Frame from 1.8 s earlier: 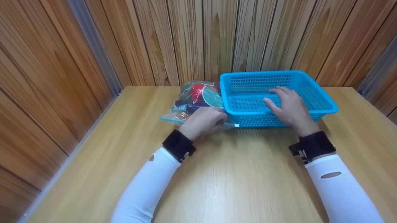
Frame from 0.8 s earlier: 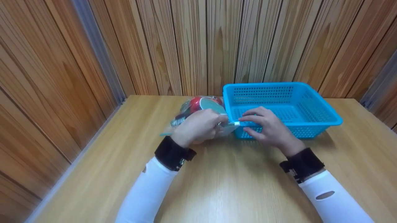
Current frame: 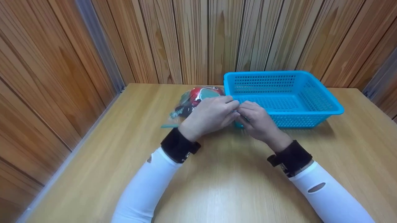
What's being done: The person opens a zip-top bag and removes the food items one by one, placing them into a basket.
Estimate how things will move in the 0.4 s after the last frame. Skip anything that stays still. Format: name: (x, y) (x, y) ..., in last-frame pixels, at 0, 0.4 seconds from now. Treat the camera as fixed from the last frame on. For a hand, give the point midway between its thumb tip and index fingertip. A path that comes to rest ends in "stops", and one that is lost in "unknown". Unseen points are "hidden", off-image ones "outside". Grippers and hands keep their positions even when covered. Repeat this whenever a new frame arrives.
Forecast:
clear zip-top bag: (198, 99) (217, 112)
left hand: (240, 115) (226, 112)
right hand: (235, 117) (240, 109)

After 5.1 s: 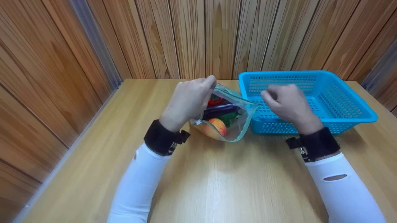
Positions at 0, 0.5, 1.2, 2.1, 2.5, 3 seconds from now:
purple eggplant: (220, 111) (220, 111) (222, 120) (226, 111) (237, 131) (236, 130)
left hand: (217, 90) (219, 92) (224, 101) (219, 94) stops
right hand: (267, 100) (222, 119) (224, 122) (235, 111) (248, 108) (249, 105)

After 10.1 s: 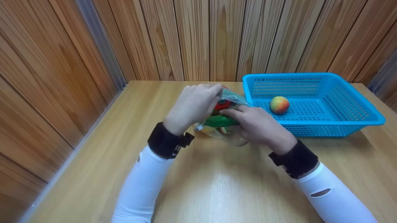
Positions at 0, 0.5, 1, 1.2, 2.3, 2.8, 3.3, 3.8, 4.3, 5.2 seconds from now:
clear zip-top bag: (223, 114) (230, 122) (229, 120) (230, 119) (230, 118) (231, 118) (231, 117) (229, 118) (226, 114) (225, 111)
long green pepper: (221, 121) (239, 112) (250, 107) (258, 98) (272, 110) (265, 108) stops
right hand: (228, 122) (258, 101) (272, 80) (287, 72) (283, 96) (279, 101) (266, 92) (245, 111) (230, 132) (226, 139)

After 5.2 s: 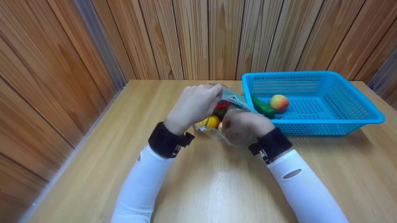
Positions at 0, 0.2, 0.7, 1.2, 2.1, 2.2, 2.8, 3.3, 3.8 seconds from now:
right hand: (225, 138) (227, 130) (237, 126) (230, 122) (218, 124) (218, 124) (221, 127) (231, 114) unknown

